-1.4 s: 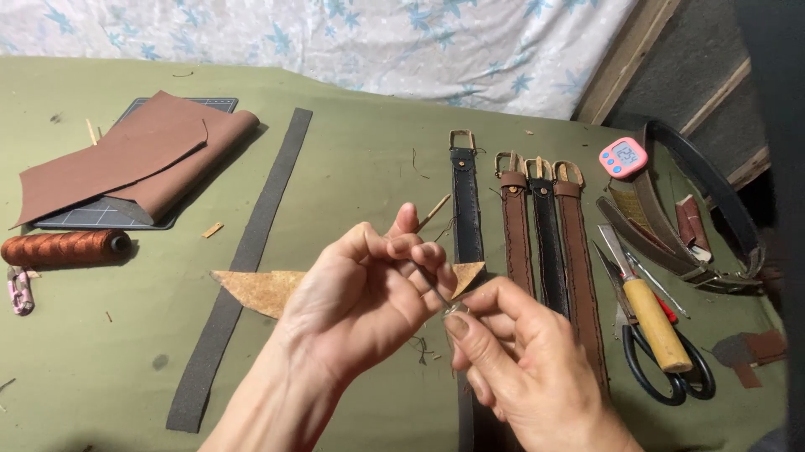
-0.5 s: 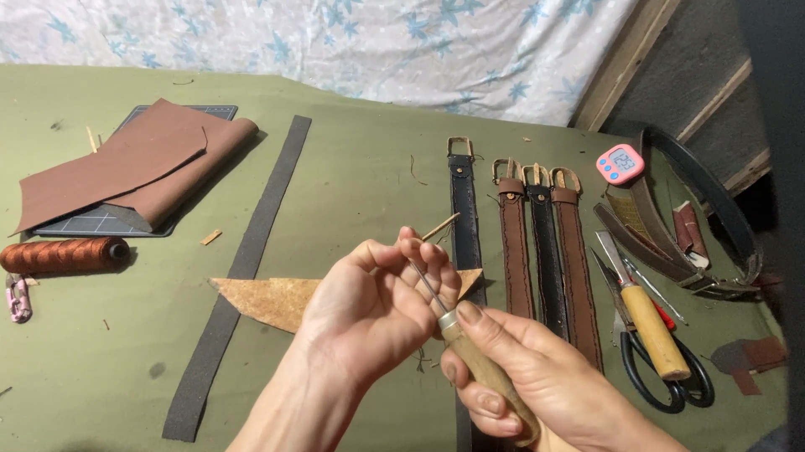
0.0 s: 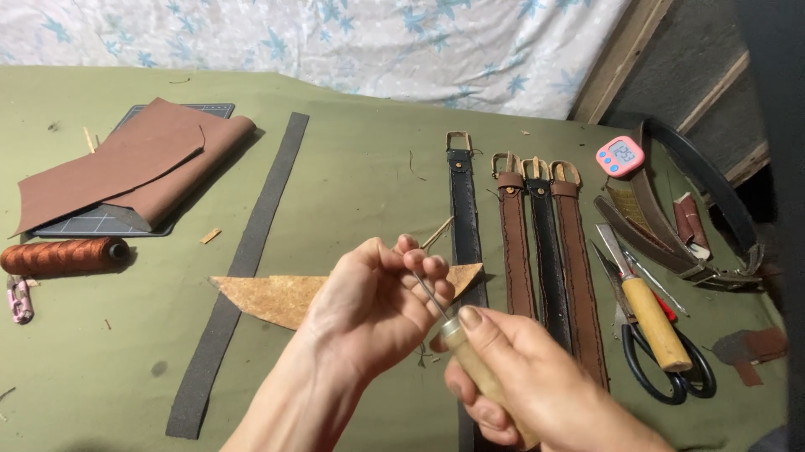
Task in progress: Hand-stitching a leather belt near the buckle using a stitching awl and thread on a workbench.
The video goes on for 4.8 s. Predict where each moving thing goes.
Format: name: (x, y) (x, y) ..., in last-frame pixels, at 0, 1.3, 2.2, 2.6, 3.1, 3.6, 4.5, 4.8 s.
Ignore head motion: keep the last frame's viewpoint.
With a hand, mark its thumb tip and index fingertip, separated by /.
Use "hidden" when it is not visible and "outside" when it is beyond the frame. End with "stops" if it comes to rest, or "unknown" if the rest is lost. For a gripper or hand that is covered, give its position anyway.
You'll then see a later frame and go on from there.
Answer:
wooden-handled awl: (465, 352) (468, 308) (469, 327) (455, 307) (476, 315) (473, 336) (462, 335) (463, 321)
small tan leather strip: (435, 235) (452, 233) (441, 244) (436, 246) (437, 233) (441, 235) (443, 238) (443, 242)
left hand: (408, 271)/(402, 250) (440, 255)/(447, 233) (420, 260)/(437, 237) (421, 261)/(435, 236) (406, 243)/(425, 225) (413, 245)/(427, 220) (416, 256)/(415, 234) (419, 258)/(416, 238)
right hand: (463, 311)/(438, 347) (463, 305)/(452, 326) (456, 305)/(442, 328) (457, 307)/(443, 331) (470, 287)/(444, 309) (449, 297)/(443, 317) (452, 300)/(436, 320) (478, 300)/(464, 321)

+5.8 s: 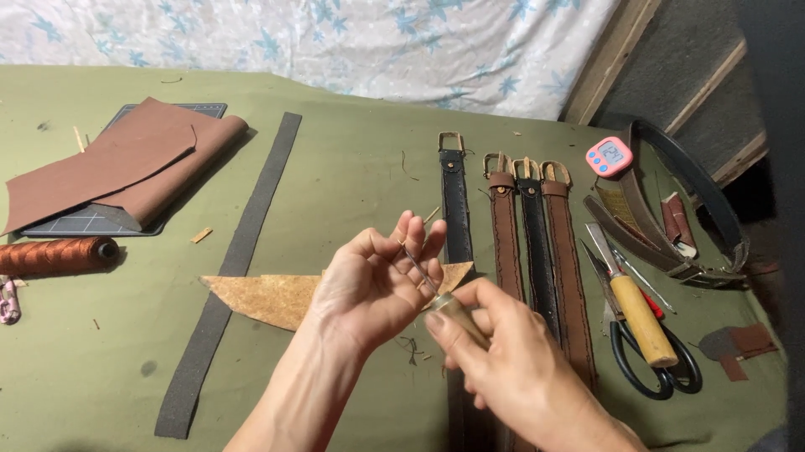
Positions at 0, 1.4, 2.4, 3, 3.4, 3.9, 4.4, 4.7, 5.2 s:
wooden-handled awl: (453, 314) (447, 324) (444, 304) (444, 307) (459, 309) (460, 323) (460, 305) (457, 298) (463, 301)
small tan leather strip: (428, 220) (426, 238) (426, 220) (427, 230) (399, 233) (396, 239) (400, 246) (406, 246) (406, 250)
left hand: (404, 249)/(407, 220) (400, 260)/(401, 234) (403, 243)/(413, 215) (406, 247)/(423, 220) (395, 240)/(412, 232) (404, 247)/(404, 243) (404, 254)/(401, 261) (410, 257)/(409, 263) (410, 261)/(407, 268)
right hand: (429, 319)/(446, 326) (447, 303)/(431, 325) (433, 311)/(423, 314) (432, 313)/(428, 326) (458, 286)/(419, 312) (448, 293)/(421, 310) (462, 287)/(439, 309) (452, 302)/(453, 334) (450, 307)/(458, 311)

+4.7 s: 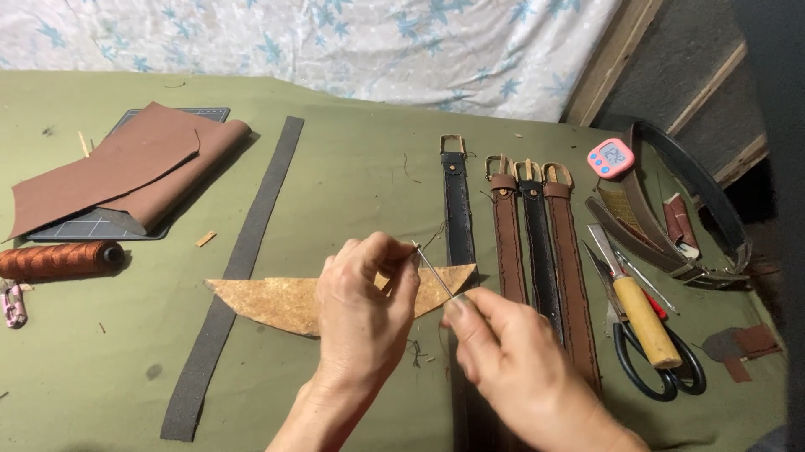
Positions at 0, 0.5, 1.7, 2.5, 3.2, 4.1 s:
wooden-handled awl: (458, 303) (464, 305) (455, 302) (466, 291) (462, 331) (436, 355)
small tan leather strip: (406, 251) (407, 255) hidden (400, 270) (401, 271) (398, 281)
left hand: (411, 262)/(410, 267) (411, 266)/(408, 273) (426, 292)/(426, 296) (422, 265)/(419, 271) (402, 280)/(405, 288) (395, 300)/(402, 302)
right hand: (452, 307)/(453, 338) (451, 311)/(459, 316) (452, 312)/(454, 334) (463, 281)/(459, 287) (439, 296)/(419, 296) (411, 311)/(395, 301)

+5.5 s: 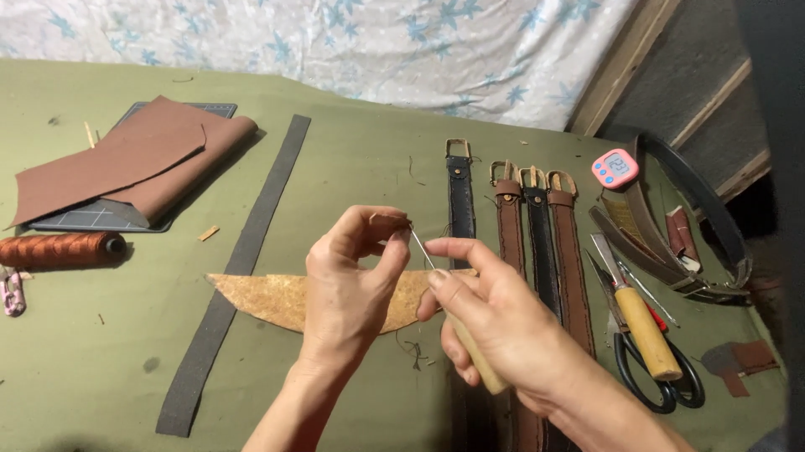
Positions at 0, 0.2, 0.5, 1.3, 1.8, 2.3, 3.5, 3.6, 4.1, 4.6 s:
wooden-handled awl: (460, 324) (443, 295) (461, 282) (484, 294) (486, 317) (499, 315) (487, 258) (488, 259) (485, 273) (477, 278)
small tan leather strip: (391, 222) (373, 225) (378, 229) (374, 232) (372, 241) (423, 257) (436, 247) (437, 248) (439, 258) (428, 266)
left hand: (401, 236)/(405, 228) (390, 238)/(391, 227) (390, 243)/(393, 237) (401, 240)/(394, 231) (378, 241)/(392, 250) (442, 268)/(449, 268) (441, 260)/(440, 262) (442, 259)/(439, 261) (446, 268)/(441, 271) (434, 281)/(431, 276)
right hand: (430, 275)/(422, 253) (413, 295)/(418, 280) (456, 261)/(424, 266) (474, 261)/(450, 271) (467, 278)/(446, 285) (457, 266)/(451, 283) (468, 263)/(467, 264) (471, 263)/(470, 264) (471, 276)/(468, 279) (464, 286)/(463, 286)

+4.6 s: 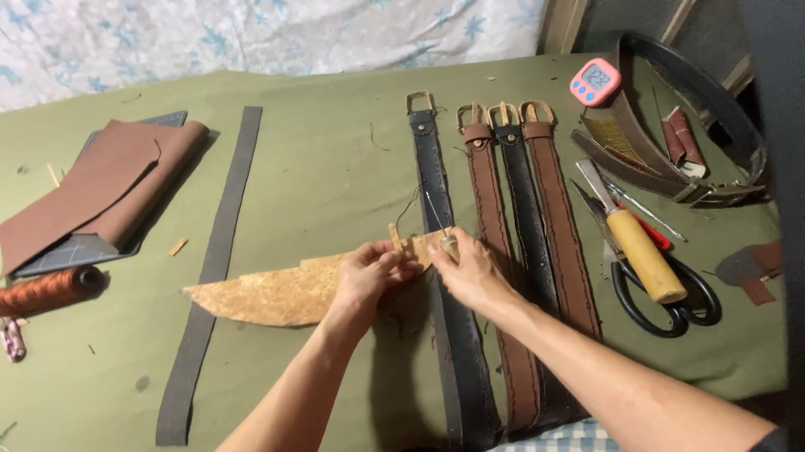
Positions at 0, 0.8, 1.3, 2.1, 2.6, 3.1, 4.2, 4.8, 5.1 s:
wooden-handled awl: (449, 241) (454, 249) (467, 223) (476, 212) (481, 240) (483, 246) (485, 240) (484, 227) (483, 229)
small tan leather strip: (395, 237) (387, 239) (382, 239) (382, 235) (354, 253) (334, 195) (418, 130) (446, 129) (458, 129)
left hand: (402, 251)/(402, 247) (394, 251)/(395, 248) (391, 252)/(394, 248) (391, 246)/(393, 243) (341, 261)/(345, 259) (333, 206)/(334, 200) (420, 144)/(419, 145) (441, 133)/(436, 124) (435, 131)/(444, 135)
right hand: (435, 252)/(438, 252) (433, 252)/(441, 258) (455, 232)/(462, 241) (454, 215)/(460, 227) (460, 251)/(467, 249) (459, 242)/(463, 246) (464, 239)/(466, 244) stops

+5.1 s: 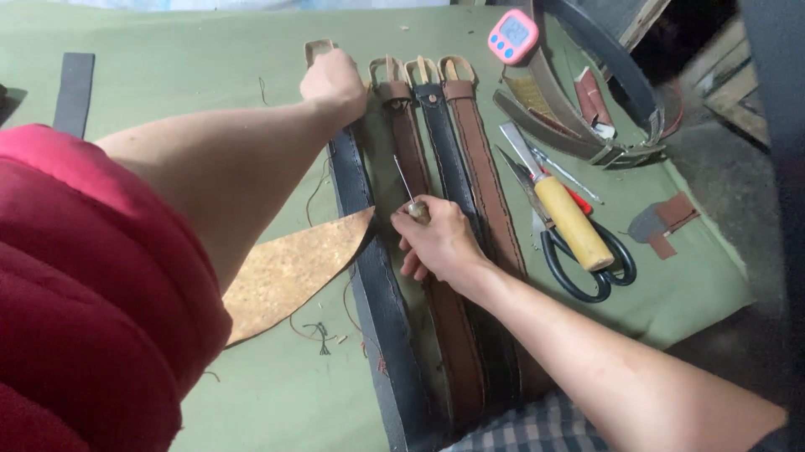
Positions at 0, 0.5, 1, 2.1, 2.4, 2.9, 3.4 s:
wooden-handled awl: (416, 210) (414, 211) (414, 215) (438, 229) (486, 177) (536, 117) (571, 82)
small tan leather strip: (369, 85) hidden hidden (358, 105) stops
left hand: (340, 88)/(353, 93) (352, 104)/(355, 114) (359, 115)/(369, 104) (268, 282)/(257, 253) stops
right hand: (396, 217)/(397, 226) (395, 220)/(396, 229) (395, 222)/(392, 232) (407, 213)/(411, 207) (472, 181)/(485, 157) (528, 128)/(539, 117) (557, 97)/(571, 78)

